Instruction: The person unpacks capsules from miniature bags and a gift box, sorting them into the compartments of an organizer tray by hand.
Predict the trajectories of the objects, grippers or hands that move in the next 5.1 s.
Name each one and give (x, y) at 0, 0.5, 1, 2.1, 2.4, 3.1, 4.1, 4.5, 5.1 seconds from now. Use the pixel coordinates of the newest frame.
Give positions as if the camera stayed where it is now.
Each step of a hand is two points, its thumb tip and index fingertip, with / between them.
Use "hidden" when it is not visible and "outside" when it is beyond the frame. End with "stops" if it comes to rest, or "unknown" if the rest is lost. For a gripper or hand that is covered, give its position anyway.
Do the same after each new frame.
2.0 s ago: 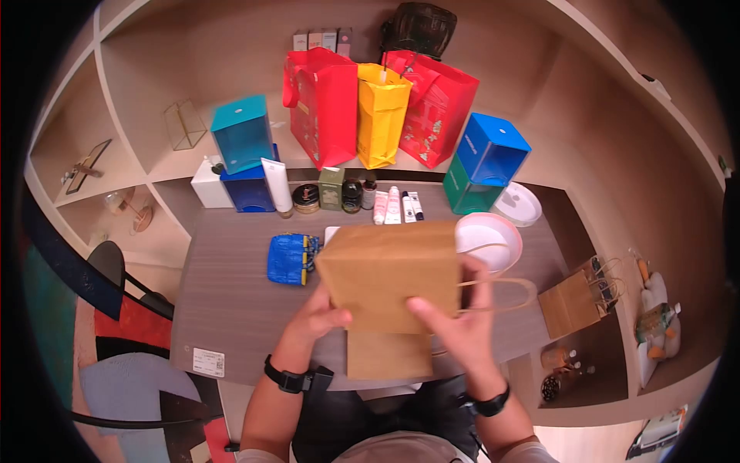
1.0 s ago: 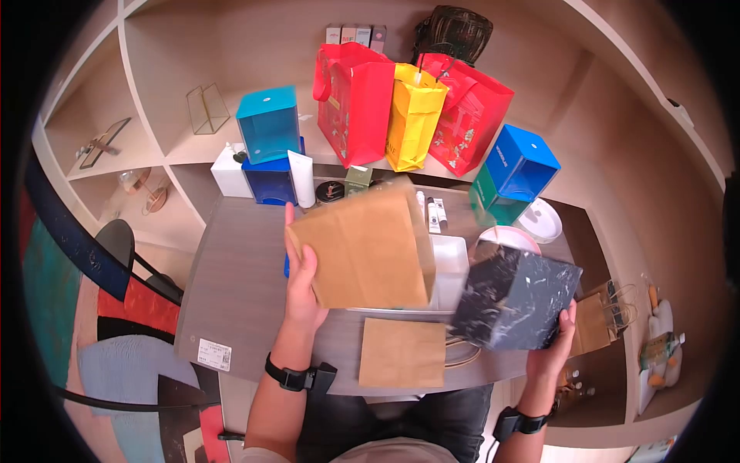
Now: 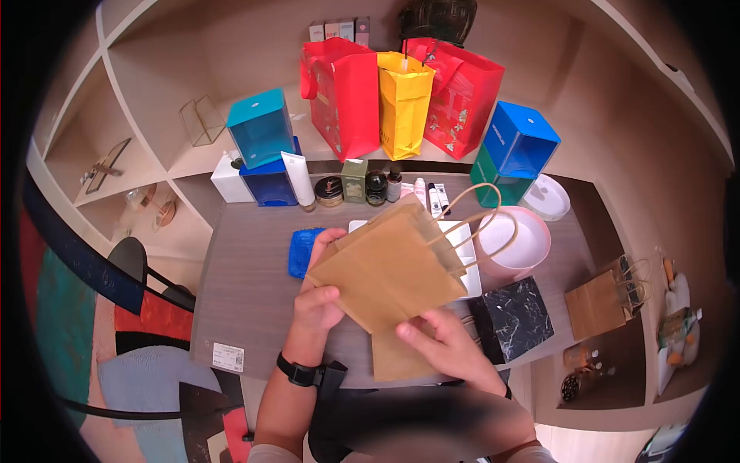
brown paper bag: (387, 269) (408, 290) (430, 344) (405, 344) stops
black marble gift box: (512, 319) (512, 319) (508, 321) (484, 335) (395, 332) (408, 340) (357, 295) (313, 238) (324, 246)
teal capsule: hidden hidden hidden hidden hidden (424, 323) (393, 265) (442, 234) (401, 266)
teal capsule: hidden hidden hidden hidden hidden (431, 355) (369, 275) (349, 247) (359, 260)
dark blue capsule: hidden hidden hidden hidden hidden (421, 370) (360, 288) (340, 260) (349, 271)
dark blue capsule: hidden hidden hidden hidden hidden (444, 333) (370, 258) (345, 231) (358, 244)
teal capsule: hidden hidden hidden hidden hidden (402, 317) (368, 276) (321, 239) (332, 254)
teal capsule: hidden hidden hidden hidden hidden (371, 336) (370, 334) (314, 281) (323, 290)
dark blue capsule: hidden hidden hidden hidden hidden (409, 347) (386, 316) (327, 261) (336, 273)
teal capsule: hidden hidden hidden hidden hidden (418, 301) (351, 242) (330, 222) (340, 236)
left hand: (339, 294)/(342, 228) (369, 278)/(367, 233) (409, 335)/(411, 312) (387, 359)/(409, 308) (341, 347)/(376, 307) (342, 310)/(379, 286) (315, 265)/(321, 247) (251, 227)/(266, 213) (260, 237)/(283, 216)
right hand: (397, 331)/(395, 304) (474, 314)/(507, 270) (509, 337)/(530, 302) (528, 386)/(504, 316) (448, 361)/(467, 284) (477, 332)/(475, 277) (388, 291)/(372, 273) (416, 240)/(427, 240) (414, 276)/(403, 258)

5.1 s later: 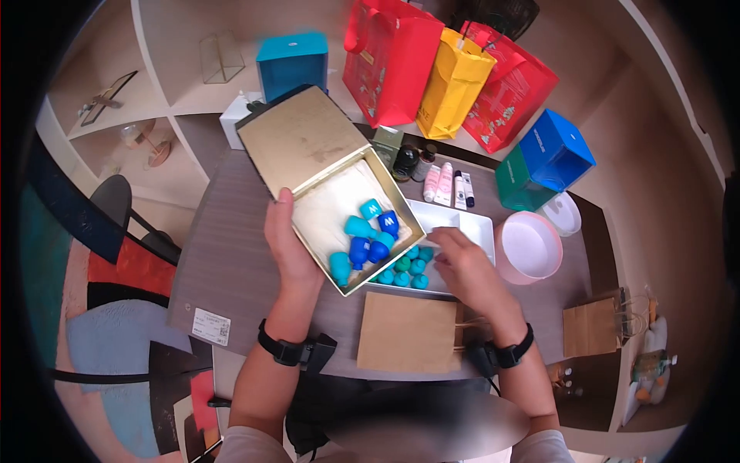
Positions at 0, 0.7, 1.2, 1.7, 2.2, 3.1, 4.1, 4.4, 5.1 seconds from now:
black marble gift box: (354, 218) (355, 222) (368, 225) (368, 230) (367, 227) (368, 237) (367, 240) (366, 235) (382, 230)
teal capsule: (385, 240) (419, 234) (426, 255) hidden hidden hidden hidden hidden hidden
dark blue capsule: (377, 251) (434, 239) (432, 286) stops
dark blue capsule: (388, 222) (392, 224) (396, 232) (430, 241) (436, 272) hidden (432, 272) stops
teal capsule: (357, 228) (356, 233) (362, 236) (370, 241) (366, 238) (375, 247) (416, 230) (457, 259) (442, 258)
teal capsule: (340, 267) (348, 271) (351, 273) (352, 277) (350, 275) (357, 283) (349, 280) (347, 279) (355, 298)
dark blue capsule: (358, 250) (363, 257) (370, 259) (372, 266) (369, 264) (376, 272) (370, 275) (369, 272) (430, 274)
teal capsule: (370, 210) (383, 237) (389, 248) (392, 258) (386, 252) (392, 263) stops
left hand: (276, 194)/(305, 173) (301, 194)/(310, 180) (304, 195)/(314, 179) (308, 193)/(323, 179) (301, 192)/(317, 175) (320, 198)/(331, 181) (318, 192)/(329, 188) (308, 191)/(322, 184) (314, 196)/(341, 186)
right hand: (437, 266)/(429, 245) (422, 259)/(421, 236) (456, 257)/(455, 246) (434, 255)/(431, 226) (449, 275)/(442, 255) (421, 259)/(422, 222) (403, 254)/(416, 229) (461, 268)/(457, 252) (336, 314)/(356, 274)

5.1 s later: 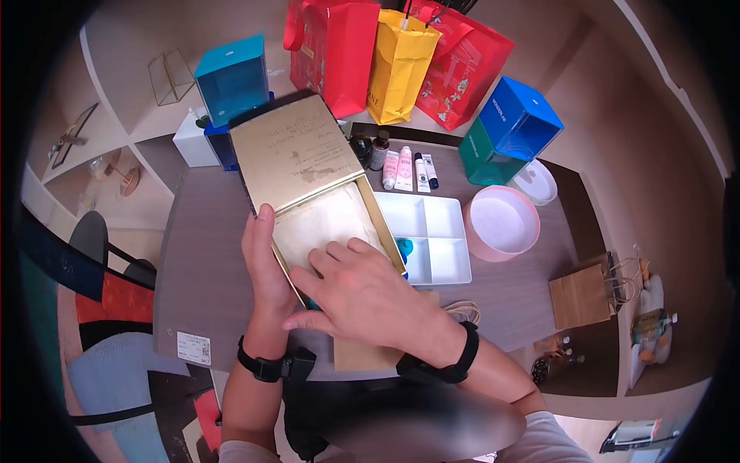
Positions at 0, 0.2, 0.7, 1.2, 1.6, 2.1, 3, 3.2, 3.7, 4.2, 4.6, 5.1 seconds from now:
black marble gift box: (333, 229) (331, 230) (321, 232) (320, 232) (320, 231) (324, 234) (270, 209) (277, 216) (413, 308) (353, 307) (178, 239) (193, 230)
teal capsule: (315, 303) (317, 308) (439, 246) (421, 280) stops
dark blue capsule: (394, 267) (410, 265) (447, 260) (428, 264) (414, 267) stops
teal capsule: (356, 254) (355, 255) (355, 257) (348, 257) (345, 257) (352, 259) (343, 212) stops
left hand: (256, 206)/(287, 190) (261, 205)/(293, 190) (245, 201)/(273, 186) (243, 201)/(270, 182) (244, 200)/(271, 182) (251, 203)/(273, 187) (190, 214)/(207, 185) (198, 216)/(209, 196) (228, 267)/(359, 264) (339, 366)/(309, 299) (148, 254)/(155, 258) (196, 250)/(173, 223)
right hand: (295, 323)/(310, 279) (301, 334)/(317, 292) (426, 225)/(429, 234) (407, 262)/(429, 256) (410, 243)/(423, 241) (417, 256)/(424, 243) (366, 229)/(367, 213) (379, 263)/(378, 223) (516, 298)/(445, 262) (420, 384)/(437, 302) (577, 331)/(593, 314) (593, 304)/(621, 303)

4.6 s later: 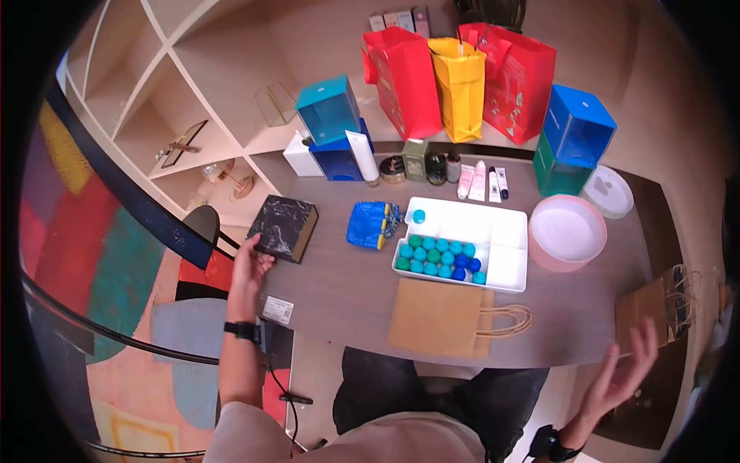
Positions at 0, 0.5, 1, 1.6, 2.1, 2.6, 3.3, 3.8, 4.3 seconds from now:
brown paper bag: (642, 313) (642, 313) (641, 317) (445, 296) (420, 331) (331, 280) (428, 294) (439, 330) (440, 319)
blue mini zip pouch: hidden hidden hidden hidden hidden (561, 315) (559, 290) (559, 290) (550, 288)
left hand: (256, 234)/(262, 240) (296, 235)/(280, 215) (309, 243)/(298, 221) (377, 311)/(406, 279) (343, 327)/(369, 289) (301, 299)/(305, 267) (408, 351)/(374, 267) (407, 357)/(422, 358) (416, 352)/(430, 333)
right hand: (618, 347)/(636, 328) (654, 327)/(684, 329) (644, 332)/(659, 333) (486, 353)/(523, 296) (454, 351)/(448, 327) (573, 306)/(598, 272) (410, 362)/(409, 325) (501, 334)/(503, 324) (563, 309)/(569, 292)

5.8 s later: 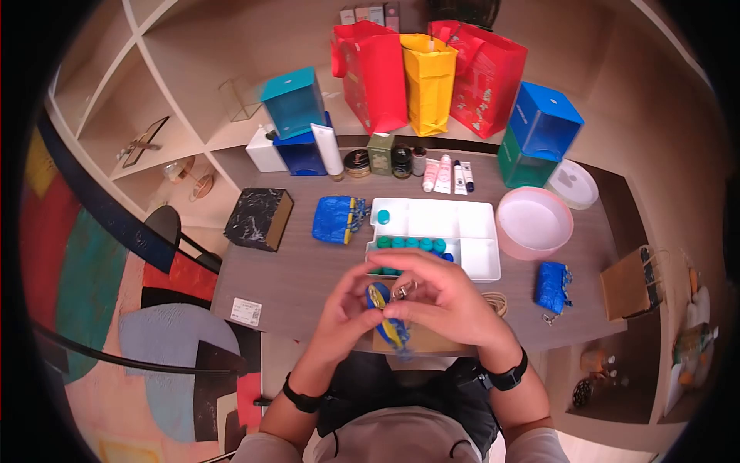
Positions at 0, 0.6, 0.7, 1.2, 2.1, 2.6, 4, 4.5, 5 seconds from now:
blue mini zip pouch: (386, 316) (372, 320) (366, 318) (352, 307) (377, 268) (388, 230) (378, 236) (356, 219) (363, 229)
teal capsule: hidden hidden hidden hidden (391, 264) (405, 226) (380, 233) (412, 229) (412, 229)
teal capsule: hidden hidden hidden hidden hidden hidden hidden (360, 220) (378, 212)
left hand: (382, 310)/(376, 264) (368, 298)/(369, 281) (368, 302)/(364, 286) (318, 286)/(326, 282) (367, 262)/(374, 223) (387, 223)/(392, 200) (367, 218)/(383, 196) (331, 198)/(348, 187) (352, 208)/(359, 196)
right hand: (392, 308)/(381, 263) (400, 303)/(390, 271) (394, 304)/(387, 273) (413, 338)/(410, 312) (405, 278)/(394, 260) (409, 233)/(401, 213) (382, 252)/(381, 228) (414, 236)/(412, 225) (382, 246)/(375, 235)

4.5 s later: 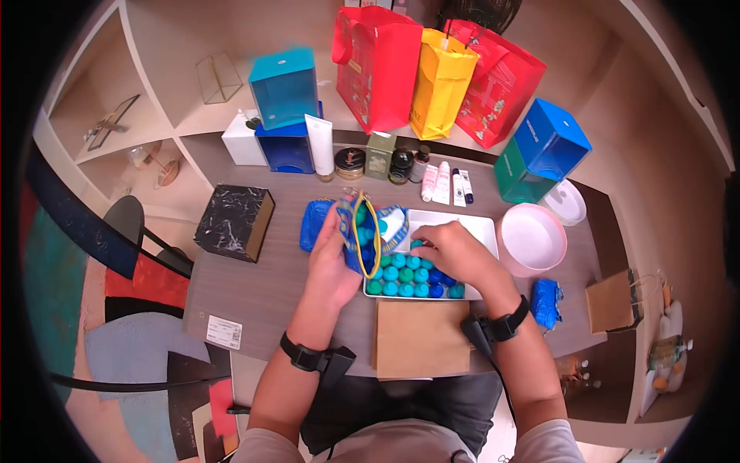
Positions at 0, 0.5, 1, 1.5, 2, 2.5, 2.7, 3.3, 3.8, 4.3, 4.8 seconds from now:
blue mini zip pouch: (361, 235) (367, 247) (375, 246) (363, 242) (376, 247) (378, 242) (367, 238) (373, 256) (331, 223) stops
teal capsule: (364, 235) (385, 227) (406, 219) (427, 211) (423, 221) (419, 229) stops
green capsule: (362, 216) (363, 221) (364, 225) (364, 228) (382, 235) (410, 228) (449, 228) (432, 247) stops
dark blue capsule: (368, 253) (368, 254) (369, 254) (370, 254) hidden hidden hidden hidden (453, 221) (436, 236) (436, 236)
left hand: (333, 209)/(349, 195) (354, 220)/(363, 207) (351, 218)/(362, 211) (345, 219)/(353, 209) (359, 225)/(365, 210) (366, 222)/(364, 206) (349, 214)/(357, 203) (355, 220)/(373, 209) (309, 209)/(292, 201) (322, 230)/(320, 211) (313, 212)/(301, 189)
right hand: (420, 253)/(417, 240) (394, 270)/(388, 258) (392, 261)/(387, 250) (440, 212)/(442, 204) (403, 241)/(406, 226) (410, 242)/(417, 222) (447, 236)/(451, 221) (380, 288)/(385, 281) (449, 224)/(460, 217) (530, 266)/(541, 247) (546, 321)/(559, 315)

